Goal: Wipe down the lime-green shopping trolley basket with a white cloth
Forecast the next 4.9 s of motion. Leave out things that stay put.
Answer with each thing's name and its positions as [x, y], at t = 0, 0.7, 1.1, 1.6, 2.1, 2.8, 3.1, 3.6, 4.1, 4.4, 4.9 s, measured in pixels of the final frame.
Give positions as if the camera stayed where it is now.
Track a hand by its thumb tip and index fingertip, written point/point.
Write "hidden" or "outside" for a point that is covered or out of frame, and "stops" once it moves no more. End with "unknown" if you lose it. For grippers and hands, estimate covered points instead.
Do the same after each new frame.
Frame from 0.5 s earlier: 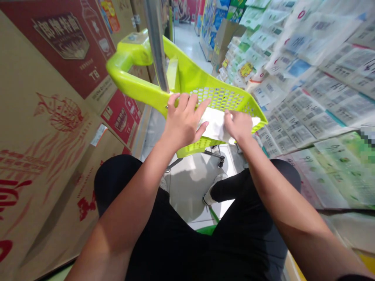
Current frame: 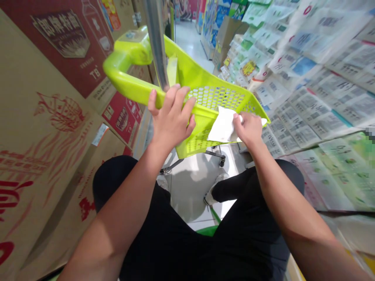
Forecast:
lime-green shopping trolley: [199, 98] [205, 97] [220, 92] [225, 97] [230, 101] [232, 94] [233, 86] [230, 90] [233, 88] [230, 87] [229, 92]
white cloth: [227, 126] [233, 127] [220, 125] [233, 130] [239, 133] [244, 128] [231, 117] [210, 130] [214, 128] [222, 130] [222, 139]
left hand: [193, 116]/[198, 98] [201, 119]/[198, 100] [216, 124]/[212, 105] unknown
right hand: [233, 114]/[235, 122] [231, 119]/[241, 125] [209, 115]/[219, 120] [242, 117]/[240, 122] [251, 124]/[252, 128] [259, 124]/[260, 127] [234, 125]/[243, 111] [227, 134]/[224, 132] [234, 118]/[226, 122] [269, 118]/[261, 118] [231, 137]/[230, 137]

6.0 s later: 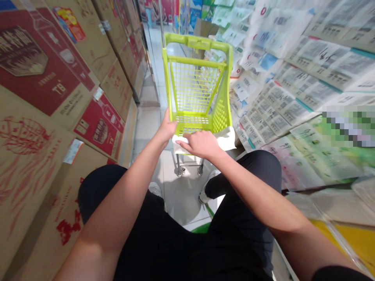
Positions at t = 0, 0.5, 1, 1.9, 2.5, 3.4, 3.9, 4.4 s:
lime-green shopping trolley: [196, 98] hidden hidden [187, 97] stops
white cloth: [216, 143] [217, 144] [204, 146] [202, 144] [193, 146] [188, 152] [188, 151] [183, 148]
right hand: [178, 143]/[189, 141] [184, 145]/[191, 142] [186, 147]/[191, 143] [185, 144]/[192, 141] [178, 146]/[184, 143] [180, 148]/[187, 147] [182, 146]/[192, 145] [180, 145]/[192, 144]

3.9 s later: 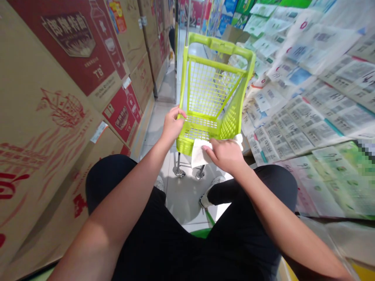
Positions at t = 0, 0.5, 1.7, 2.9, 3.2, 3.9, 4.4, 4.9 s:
lime-green shopping trolley: [211, 100] [213, 98] [203, 101] [199, 105] [197, 101] stops
white cloth: [205, 152] [201, 148] [216, 134] [230, 114] [199, 147] [212, 132] [208, 139] [226, 112]
left hand: [182, 123]/[185, 119] [179, 122]/[184, 120] [203, 138]/[195, 142] [186, 160]/[176, 154] [182, 157]/[173, 153] [187, 158]/[178, 153] [184, 157]/[177, 153] [200, 153]/[179, 154]
right hand: [202, 146]/[210, 147] [200, 145]/[209, 145] [238, 97]/[237, 100] [220, 116]/[223, 123] [192, 148]/[197, 152] [212, 126]/[216, 132] [205, 143]/[202, 145] [217, 121]/[213, 125]

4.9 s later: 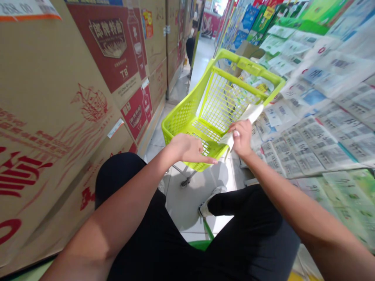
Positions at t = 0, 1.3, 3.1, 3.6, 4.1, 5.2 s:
lime-green shopping trolley: [216, 111] [213, 111] [230, 112] [226, 114] [224, 116] [214, 103]
white cloth: [243, 125] [258, 105] [256, 157] [258, 162] [271, 157] [225, 140]
left hand: [214, 162]/[193, 159] [213, 161]/[188, 159] [222, 129]/[210, 118] unknown
right hand: [234, 132]/[228, 135] [245, 111]/[242, 111] [236, 154]/[237, 158] [256, 162]/[257, 169] [275, 153]/[274, 164] [215, 116]/[212, 120]

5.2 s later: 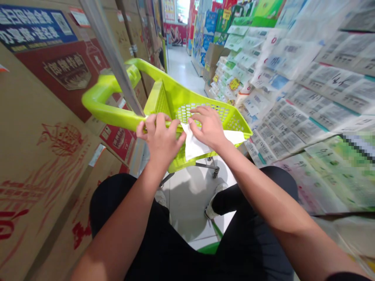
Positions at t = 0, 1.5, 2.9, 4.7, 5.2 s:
lime-green shopping trolley: [182, 111] [185, 112] [192, 112] [190, 100] [189, 110]
white cloth: [202, 142] [201, 140] [202, 143] [210, 118] [206, 129]
left hand: [184, 129]/[180, 126] [183, 136]/[185, 126] [187, 127]/[188, 125] [191, 113]/[186, 109] [190, 120]/[185, 111]
right hand: [186, 123]/[187, 126] [193, 122]/[196, 132] [190, 121]/[189, 127] [189, 111]/[188, 116] [199, 113]/[200, 119]

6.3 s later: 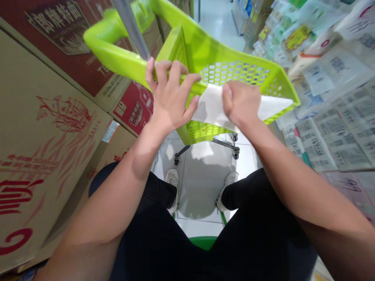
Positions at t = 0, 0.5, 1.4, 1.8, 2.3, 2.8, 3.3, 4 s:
lime-green shopping trolley: [208, 78] [210, 76] [209, 68] [204, 74] [197, 67] [196, 67] [196, 59] [200, 70]
white cloth: [229, 108] [236, 112] [219, 110] [237, 115] [217, 115] [192, 123] [198, 127] [194, 133]
left hand: [206, 101]/[203, 78] [205, 98]/[203, 73] [198, 98]/[195, 73] [189, 90]/[182, 69] [207, 97]/[194, 73] [178, 86]/[178, 78] [169, 101]/[172, 97] [170, 106]/[173, 91]
right hand: [224, 87]/[226, 92] [224, 83]/[224, 97] [189, 88]/[191, 84] [236, 98]/[243, 112] [214, 103]/[218, 106] [195, 125]/[210, 136] [233, 100]/[230, 100] [178, 133]/[185, 131]

